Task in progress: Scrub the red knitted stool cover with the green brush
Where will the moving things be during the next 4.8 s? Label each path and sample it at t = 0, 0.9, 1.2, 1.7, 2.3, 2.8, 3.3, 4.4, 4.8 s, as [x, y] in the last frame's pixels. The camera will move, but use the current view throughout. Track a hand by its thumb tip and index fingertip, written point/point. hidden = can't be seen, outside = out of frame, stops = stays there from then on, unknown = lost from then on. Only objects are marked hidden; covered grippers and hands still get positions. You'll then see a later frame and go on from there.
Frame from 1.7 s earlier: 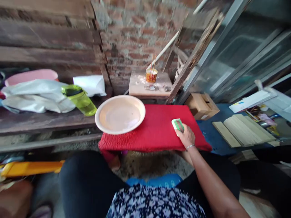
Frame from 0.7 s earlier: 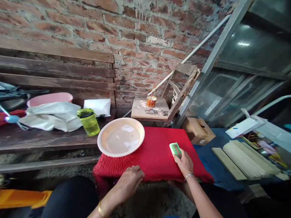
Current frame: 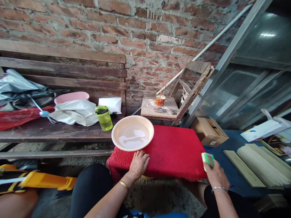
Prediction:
green and white scrub brush: [208, 160] [179, 163] [211, 167] [162, 148] [165, 146] [209, 150] [200, 148] [172, 135] [169, 130]
left hand: [148, 158]/[149, 157] [146, 157]/[148, 155] [146, 157]/[148, 155] [145, 157]/[148, 154] [142, 158]/[145, 153] [140, 157]/[143, 152] [140, 157]/[142, 152] [145, 158]/[147, 152] [144, 158]/[147, 153]
right hand: [203, 158]/[210, 157] [183, 169]/[184, 159] [208, 168]/[212, 164] [166, 153]/[166, 145] [168, 151]/[168, 143] [206, 150]/[209, 148] [199, 152]/[200, 147] [174, 137]/[176, 133] [171, 134]/[171, 129]

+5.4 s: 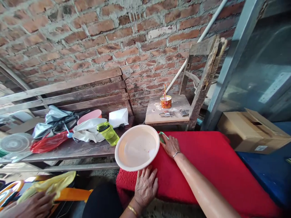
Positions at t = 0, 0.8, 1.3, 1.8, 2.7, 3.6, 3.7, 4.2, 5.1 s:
green and white scrub brush: [163, 138] [170, 156] [229, 160] [206, 166] [243, 182] [239, 176] [215, 171] [215, 171] [227, 162]
right hand: [163, 142]/[164, 134] [171, 159]/[173, 150] [227, 160]/[234, 154] [208, 173]/[209, 160] [244, 188]/[255, 180] [234, 177]/[248, 171] [215, 179]/[222, 167] [215, 177]/[222, 166] [223, 163]/[234, 158]

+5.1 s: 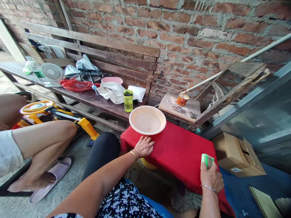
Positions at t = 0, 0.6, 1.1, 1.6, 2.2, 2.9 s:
green and white scrub brush: [207, 162] [180, 145] [206, 168] [190, 169] [188, 187] [149, 143]
left hand: [152, 146]/[154, 143] [152, 146]/[154, 142] [150, 146]/[153, 142] [150, 146]/[153, 141] [180, 202]/[188, 179] [149, 147]/[150, 137]
right hand: [205, 160]/[214, 162] [180, 149]/[184, 145] [207, 171]/[213, 168] [189, 176]/[194, 165] unknown

